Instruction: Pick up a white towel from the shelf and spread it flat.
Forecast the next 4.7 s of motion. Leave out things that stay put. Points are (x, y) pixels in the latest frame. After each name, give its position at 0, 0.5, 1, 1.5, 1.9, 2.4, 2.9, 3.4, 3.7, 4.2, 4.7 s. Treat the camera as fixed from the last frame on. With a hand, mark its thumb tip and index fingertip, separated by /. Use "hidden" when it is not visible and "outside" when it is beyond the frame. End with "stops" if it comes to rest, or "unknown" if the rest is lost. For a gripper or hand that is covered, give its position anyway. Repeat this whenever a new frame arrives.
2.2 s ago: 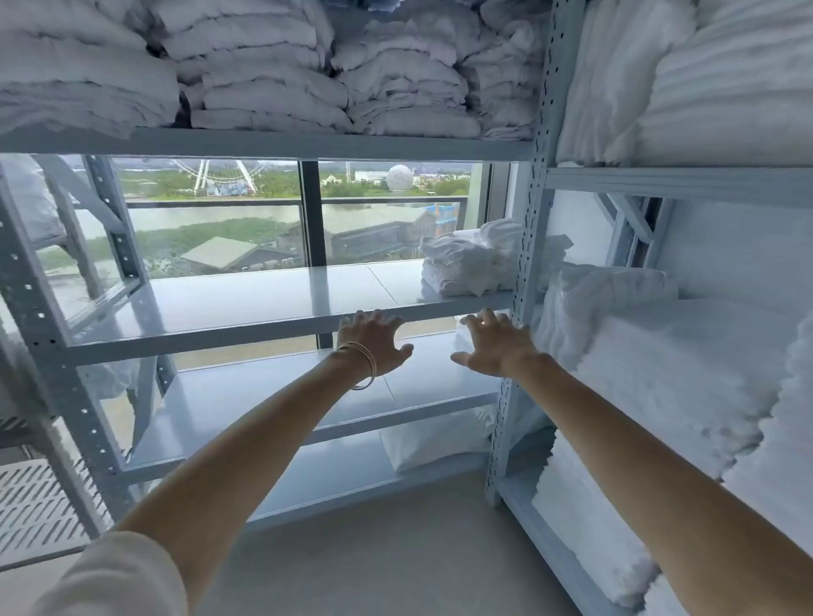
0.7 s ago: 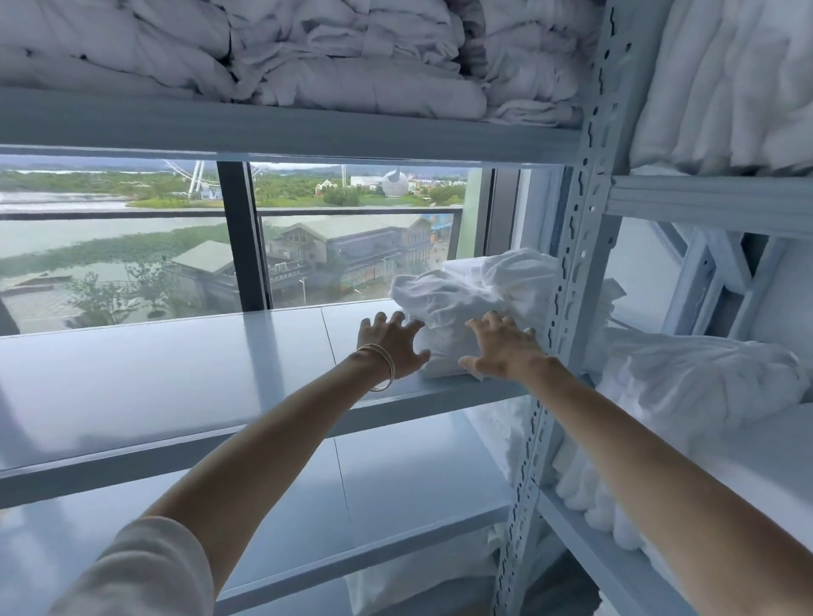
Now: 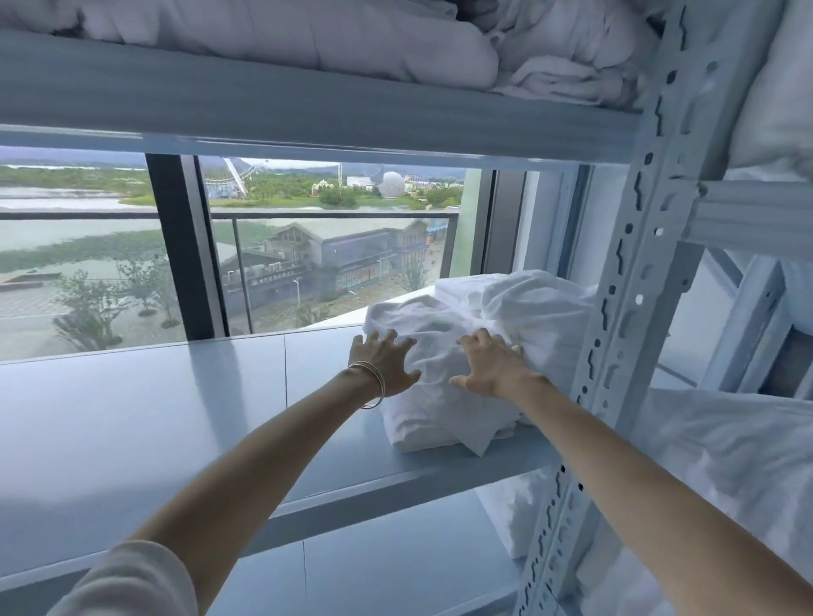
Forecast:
white towel: (440, 366) (440, 365) (427, 367) (265, 383) (116, 426) (86, 427) (92, 428) (21, 443) (10, 442) outside outside
left hand: (421, 368)/(414, 334) (416, 369)/(418, 328) (373, 312)/(383, 304) (158, 373)/(170, 370) outside (8, 489)/(20, 439) outside/(22, 472) outside outside outside outside
right hand: (449, 377)/(459, 337) (437, 377)/(444, 341) (409, 326)/(415, 322) (213, 377)/(218, 370) (47, 469)/(58, 454) (29, 484)/(53, 448) (156, 471)/(136, 433) (90, 484)/(68, 463) (105, 436)/(81, 424) (49, 396)/(75, 384) (88, 377)/(102, 374)

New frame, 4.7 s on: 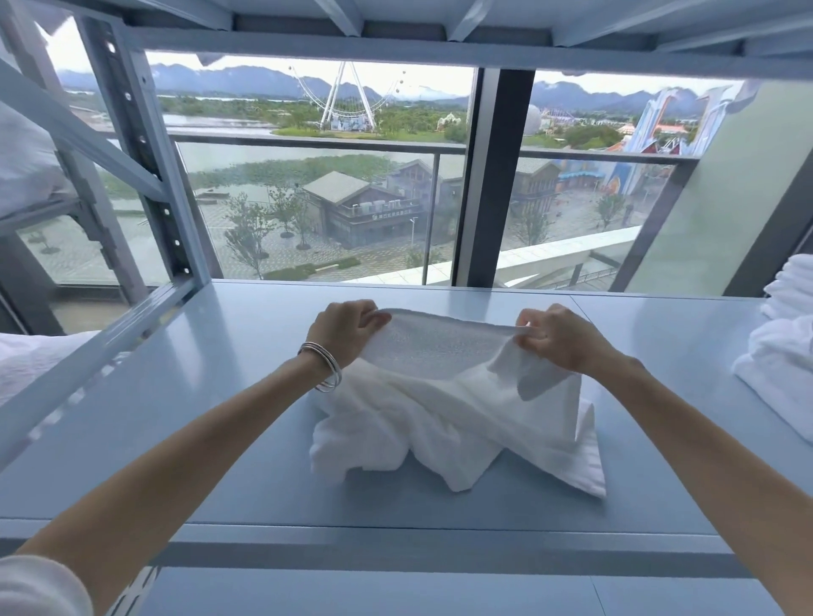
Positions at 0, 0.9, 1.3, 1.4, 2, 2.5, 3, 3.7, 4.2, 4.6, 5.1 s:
white towel: (455, 400) (433, 410) (402, 406) (400, 407) (386, 412) (396, 406) (343, 425) (343, 413) (354, 406) (339, 416) (322, 421)
left hand: (386, 310)/(365, 332) (311, 437)/(320, 435) (233, 383)/(250, 392) (264, 378)/(290, 390) (246, 461)/(278, 397) (299, 454)/(294, 392) (228, 407)/(237, 369) (216, 346)/(228, 333) (253, 322)/(260, 310) (241, 424)/(263, 370) (251, 429)/(261, 375)
right hand: (517, 334)/(521, 331) (436, 393)/(422, 366) (499, 326)/(484, 324) (464, 359)/(444, 344) (448, 367)/(432, 359) (373, 372)/(350, 363) (314, 375)/(315, 359) (365, 307)/(362, 309) (313, 333)/(312, 326) (301, 376)/(305, 378) (250, 345)/(242, 330)

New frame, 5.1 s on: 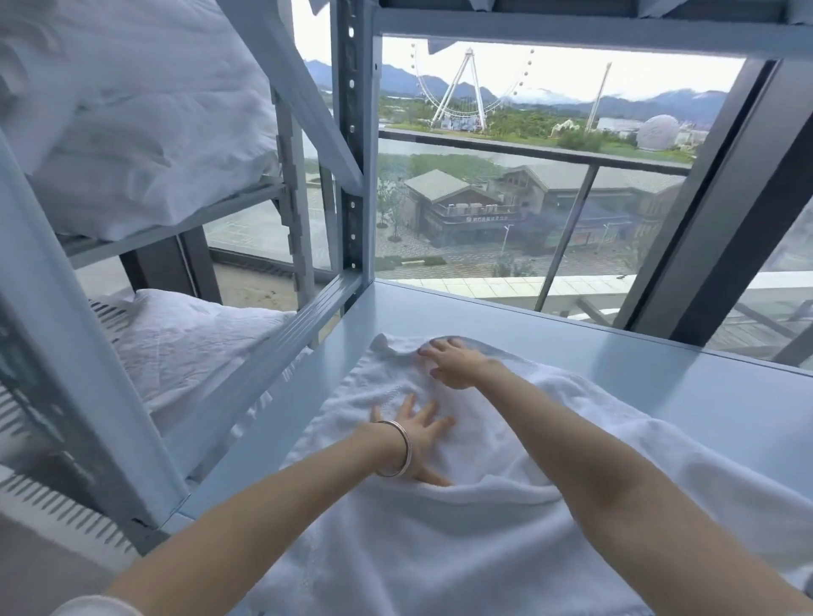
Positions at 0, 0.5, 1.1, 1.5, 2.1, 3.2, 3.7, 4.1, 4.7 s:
white towel: (521, 489) (542, 485) (576, 461) (562, 443) (646, 479) (765, 522) (784, 542) (789, 540) (792, 558)
left hand: (450, 483)/(453, 413) (438, 449)/(439, 392) (525, 509)/(538, 418) (721, 584)/(763, 518) outside outside outside outside outside
right hand: (432, 369)/(421, 347) (455, 427)/(450, 400) (610, 508)/(593, 473) outside/(770, 569) outside outside outside outside outside

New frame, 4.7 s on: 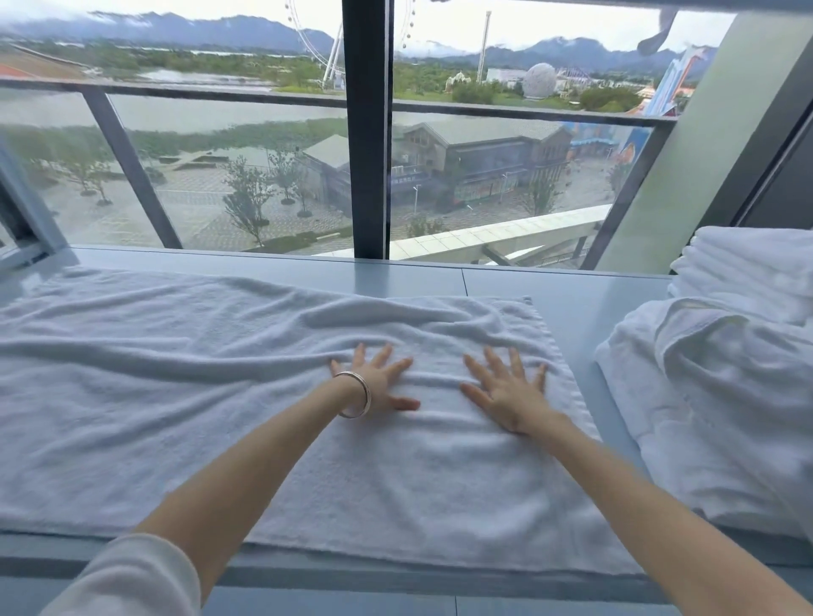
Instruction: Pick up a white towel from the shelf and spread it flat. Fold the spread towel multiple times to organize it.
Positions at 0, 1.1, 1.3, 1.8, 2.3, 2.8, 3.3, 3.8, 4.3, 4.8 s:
white towel: (299, 400) (283, 387) (252, 384) (226, 384) (213, 383) (204, 389) (223, 377) stops
left hand: (421, 407)/(411, 357) (254, 386)/(256, 354) (218, 386)/(232, 353) (177, 388)/(191, 357) (128, 374)/(139, 344) (127, 361)/(142, 333) (157, 335)/(169, 311) (159, 334)/(170, 311) (101, 332)/(102, 308) (208, 368)/(246, 341)
right hand: (461, 383)/(467, 353) (336, 392)/(349, 361) (281, 398)/(291, 366) (206, 400)/(231, 363) (133, 380)/(175, 352) (192, 365)/(226, 342) (216, 341)/(234, 317) (218, 335)/(241, 312) (275, 336)/(297, 316) (352, 403)/(375, 375)

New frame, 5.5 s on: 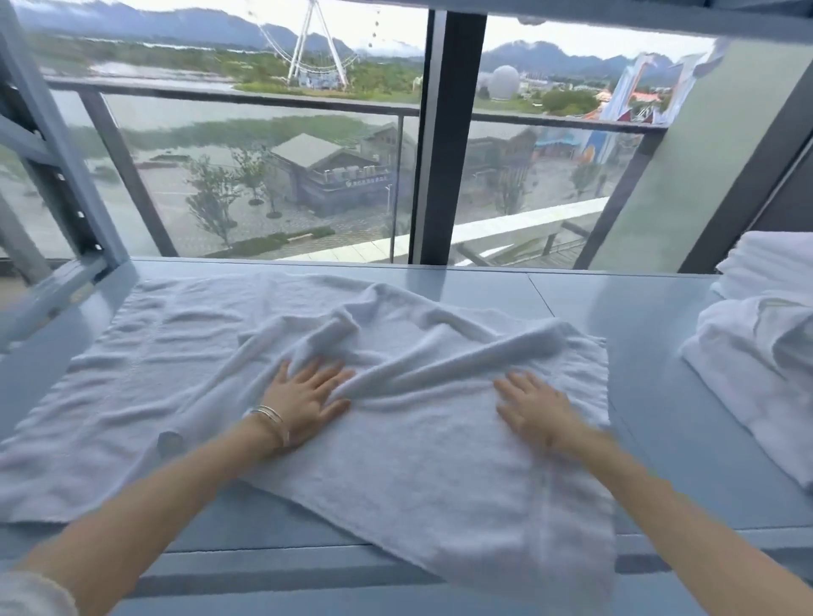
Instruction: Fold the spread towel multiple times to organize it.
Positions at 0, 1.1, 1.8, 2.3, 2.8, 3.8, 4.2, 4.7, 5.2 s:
white towel: (368, 394) (258, 400) (284, 397) (245, 384) (278, 420) (306, 428) (330, 372) (326, 387) (324, 391)
left hand: (353, 398)/(352, 363) (192, 386)/(213, 381) (112, 339)/(100, 327) (126, 253)/(144, 255) (241, 378)/(274, 353) (266, 490)/(284, 435) (226, 382)/(270, 370) (198, 434)/(226, 397) (162, 462)/(170, 471)
right hand: (497, 402)/(493, 374) (223, 436)/(218, 387) (198, 374)/(170, 334) (207, 330)/(177, 278) (329, 378)/(307, 360) (469, 457)/(455, 437) (504, 415)/(486, 398) (498, 494)/(482, 488) (518, 477)/(508, 476)

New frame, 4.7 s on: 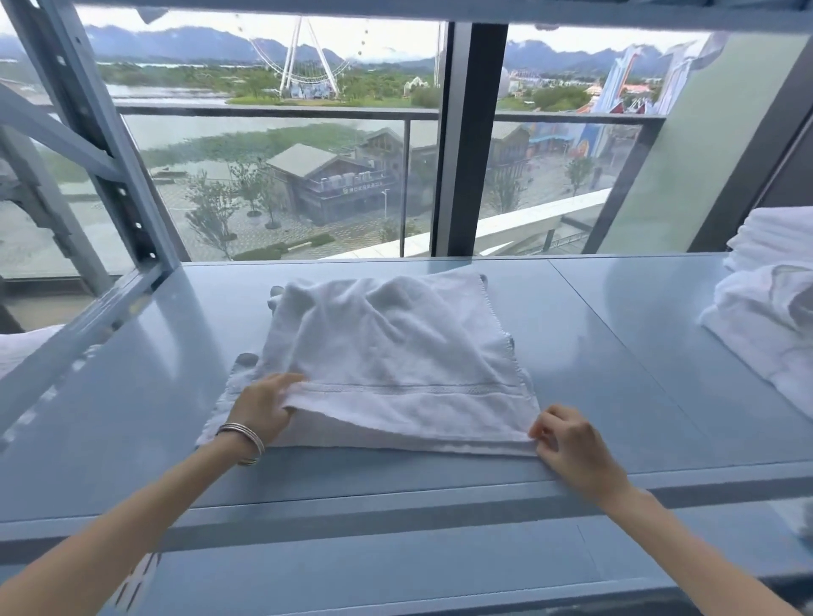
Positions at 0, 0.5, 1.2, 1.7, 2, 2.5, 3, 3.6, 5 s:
white towel: (391, 362) (393, 364) (392, 372) (401, 372) (403, 378) (412, 381) (422, 357) (458, 345) (472, 365)
left hand: (282, 408)/(301, 376) (262, 429)/(269, 437) (271, 453)/(260, 453) (276, 475)/(268, 463) (270, 475)/(274, 464) (300, 463)/(322, 443) (432, 466)/(449, 439) (366, 387)/(356, 357) (346, 391)/(336, 371)
right hand: (552, 447)/(540, 441) (568, 433)/(561, 430) (585, 427)/(575, 426) (594, 404)/(588, 399) (603, 424)/(581, 421) (451, 412)/(451, 387) (439, 374)/(436, 350) (466, 386)/(470, 367) (504, 428)/(502, 388)

